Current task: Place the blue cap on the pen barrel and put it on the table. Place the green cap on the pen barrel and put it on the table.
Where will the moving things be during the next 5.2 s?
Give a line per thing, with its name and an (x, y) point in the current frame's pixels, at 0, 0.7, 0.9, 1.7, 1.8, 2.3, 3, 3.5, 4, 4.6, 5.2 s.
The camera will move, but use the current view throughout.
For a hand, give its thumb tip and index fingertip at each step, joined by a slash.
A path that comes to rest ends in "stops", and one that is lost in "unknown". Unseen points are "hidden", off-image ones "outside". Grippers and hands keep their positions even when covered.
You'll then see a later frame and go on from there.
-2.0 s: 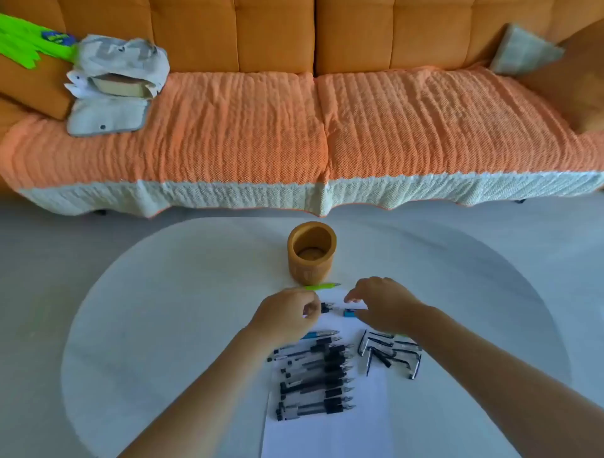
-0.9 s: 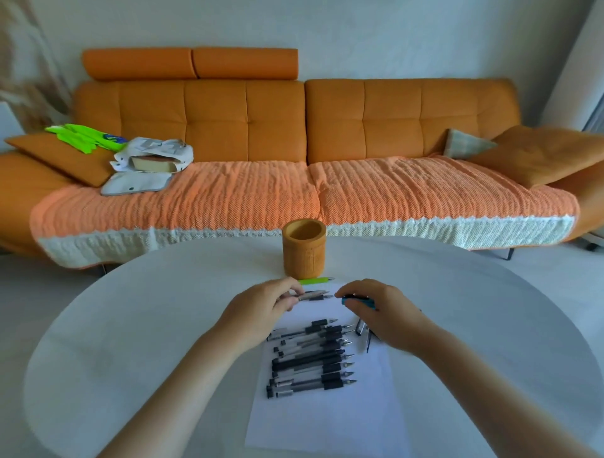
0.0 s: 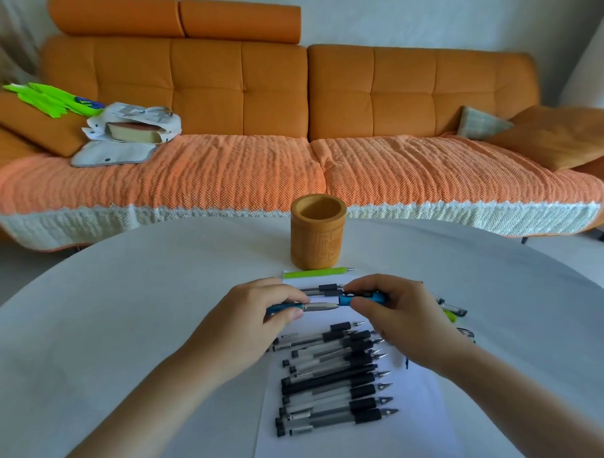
blue pen barrel: (297, 308) (324, 311) (325, 310) (323, 306) (340, 290) (353, 271) (333, 280) stops
blue pen cap: (361, 298) (367, 306) (368, 304) (363, 300) (377, 285) (394, 265) (364, 282) stops
green pen barrel: (316, 273) (316, 273) (316, 273) (316, 273) (316, 273) (311, 278) (290, 289) (316, 285) (337, 301) (327, 297) (330, 301)
green pen cap: (449, 315) (449, 315) (449, 315) (449, 315) hidden hidden hidden (433, 315) (407, 291) (389, 301) (358, 307)
left hand: (298, 307)/(310, 298) (327, 311)/(325, 321) (331, 310)/(333, 324) (324, 308)/(338, 286) (320, 282)/(324, 253) (294, 282)/(304, 270) (271, 295)/(275, 291) (295, 284)/(297, 287) (331, 301)/(331, 308) (322, 294)/(323, 296) (328, 307)/(337, 301)
right hand: (354, 298)/(346, 291) (350, 307)/(345, 298) (354, 307)/(344, 290) (346, 302)/(339, 295) (361, 285)/(353, 280) (387, 262)/(376, 259) (374, 270)/(361, 253) (429, 305)/(423, 307) (403, 280)/(391, 278) (370, 295)/(359, 289) (356, 294)/(351, 314)

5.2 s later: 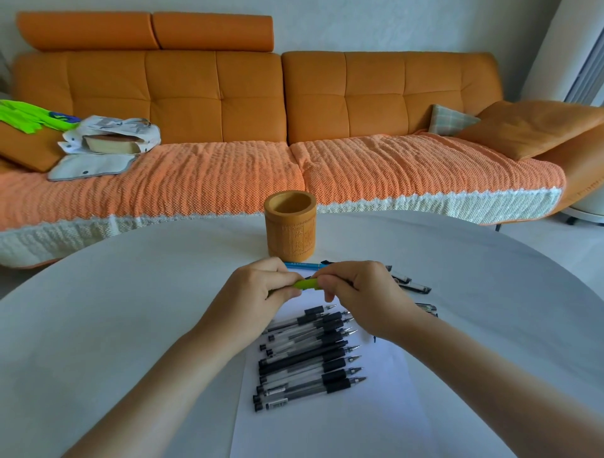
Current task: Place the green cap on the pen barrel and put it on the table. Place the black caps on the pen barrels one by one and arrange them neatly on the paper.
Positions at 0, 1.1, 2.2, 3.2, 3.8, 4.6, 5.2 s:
green pen barrel: (299, 284) (300, 271) (305, 272) stops
green pen cap: (317, 282) (330, 269) (335, 271) stops
black-grip pen barrel: (292, 285) (292, 285) (315, 278) (304, 277) stops
clear cap with black clip: hidden hidden (375, 274) (344, 274) (338, 275) (338, 274) (333, 278)
left hand: (299, 290)/(307, 285) (287, 290)/(298, 287) (294, 283)/(306, 278) (300, 279)/(304, 272) (297, 275)/(305, 271) (292, 282)/(302, 260) (307, 293)/(308, 287)
right hand: (323, 276)/(318, 294) (329, 268)/(327, 264) (382, 265)/(376, 265) (341, 274)/(333, 272) (337, 272)/(330, 270) (332, 270)/(330, 272) (331, 270)/(326, 268)

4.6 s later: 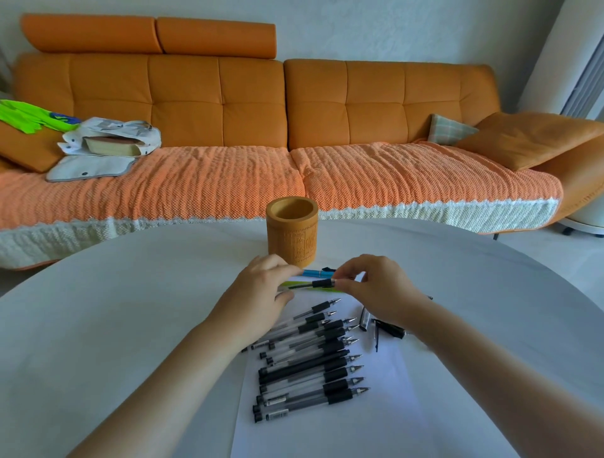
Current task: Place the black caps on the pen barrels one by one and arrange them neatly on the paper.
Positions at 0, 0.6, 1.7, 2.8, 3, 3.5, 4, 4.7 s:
black-grip pen barrel: (310, 310) (310, 310) (312, 292) (313, 298) (315, 301) (309, 296) (312, 289) (315, 291)
clear cap with black clip: hidden hidden (386, 276) (343, 294) (341, 298) (335, 297) (339, 289) (341, 290)
left hand: (294, 289)/(304, 267) (309, 301)/(310, 294) (312, 288)/(317, 288) (310, 292)/(318, 291) (310, 297)/(317, 308) (311, 295)/(324, 282) (301, 297)/(309, 280) (308, 301)/(313, 282)
right hand: (334, 278)/(333, 279) (333, 278)/(327, 275) (379, 270)/(373, 266) (338, 292)/(330, 288) (335, 298)/(325, 292) (329, 294)/(324, 293) (334, 285)/(334, 284) (367, 269)/(356, 265)

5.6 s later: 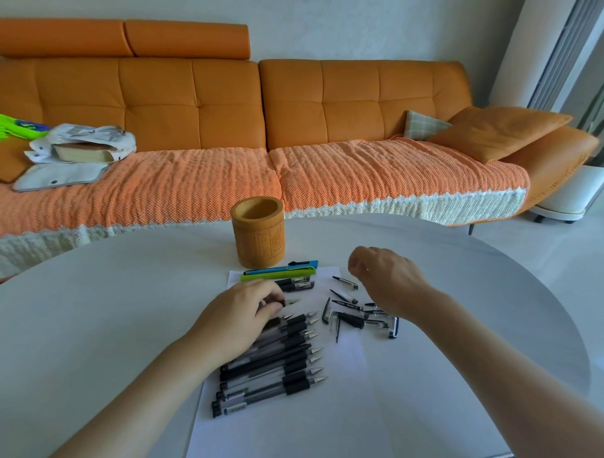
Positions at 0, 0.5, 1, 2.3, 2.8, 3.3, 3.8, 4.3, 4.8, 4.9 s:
black-grip pen barrel: (272, 306) (262, 286) (267, 288) (272, 287) (275, 294) stops
black-grip pen barrel: (268, 324) (268, 324) (268, 324) (268, 324) (268, 324) (268, 324) (271, 323) (264, 313) (268, 297) (270, 297)
clear cap with black clip: (360, 267) (300, 268) (300, 280) (297, 284) (302, 291) stops
clear cap with black clip: (345, 281) (345, 281) (345, 281) (345, 281) (345, 281) (345, 281) (345, 281) (329, 272) (312, 285) (311, 287)
left hand: (281, 302)/(284, 301) (266, 286)/(269, 283) (270, 288)/(275, 285) (264, 291)/(268, 301) (251, 299)/(262, 288) (252, 296)/(265, 287) (275, 313)/(276, 308) (269, 308)/(272, 309) (268, 294)/(275, 293) (268, 294)/(275, 294)
right hand: (355, 262)/(350, 267) (310, 276)/(295, 264) (308, 277)/(299, 283) (296, 281)/(290, 286) (299, 288)/(300, 284) (297, 282)/(294, 280) (356, 270)/(352, 265) (338, 266)/(329, 269) (311, 284)/(299, 281) (308, 286)/(296, 283)

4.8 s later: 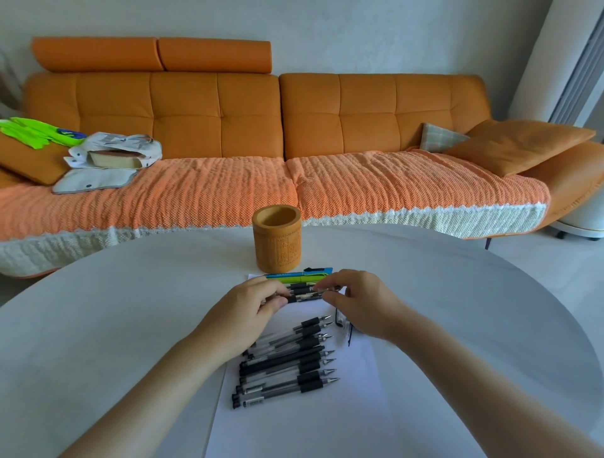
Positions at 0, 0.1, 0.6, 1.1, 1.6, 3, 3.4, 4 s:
black-grip pen barrel: (294, 328) (294, 328) (294, 328) (294, 328) (294, 328) (299, 326) (296, 320) (286, 298)
clear cap with black clip: (327, 290) (326, 292) (319, 297) (317, 299) (318, 297) (315, 302) (315, 302) hidden
clear cap with black clip: hidden hidden hidden hidden hidden (334, 315) (342, 293) (331, 278)
left hand: (285, 296)/(292, 296) (285, 297)/(292, 297) (290, 303)/(297, 303) (290, 302)/(299, 299) (282, 301)/(289, 293) (297, 325)/(301, 320) (290, 320)/(297, 312) (284, 297)/(290, 293)
right hand: (326, 289)/(315, 286) (323, 291)/(312, 288) (314, 300)/(305, 290) (314, 294)/(306, 299) (313, 296)/(315, 296) (337, 313)/(326, 309) (345, 299)/(339, 290) (331, 275)/(328, 279)

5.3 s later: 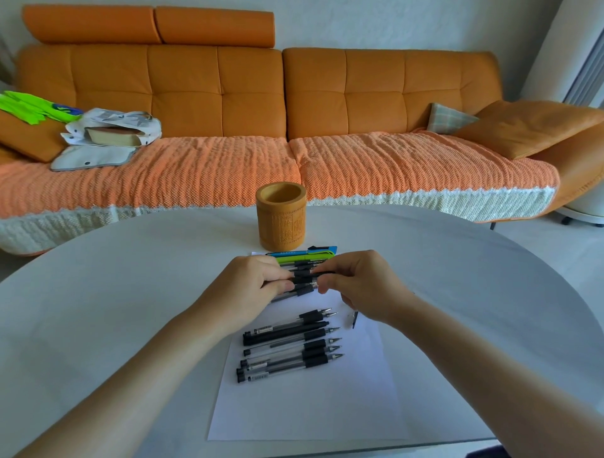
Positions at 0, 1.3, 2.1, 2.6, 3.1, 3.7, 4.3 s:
black-grip pen barrel: (296, 274) (303, 286) (300, 284) (300, 284) (300, 284) (300, 284) hidden
black-grip pen barrel: (294, 288) (294, 288) (296, 303) (296, 294) (288, 274) (293, 270) (290, 278)
clear cap with black clip: hidden hidden (362, 282) (357, 282) (335, 267) (322, 269) (315, 279)
left hand: (292, 282)/(296, 282) (293, 297)/(297, 290) (293, 300)/(306, 291) (291, 290)/(302, 285) (280, 272)/(293, 265) (287, 275)/(294, 286) (285, 280)/(295, 268)
right hand: (321, 275)/(314, 277) (320, 282)/(314, 278) (369, 249)/(355, 253) (358, 274)/(355, 274) (332, 264)/(326, 264) (317, 272)/(313, 265) (312, 275)/(309, 284)

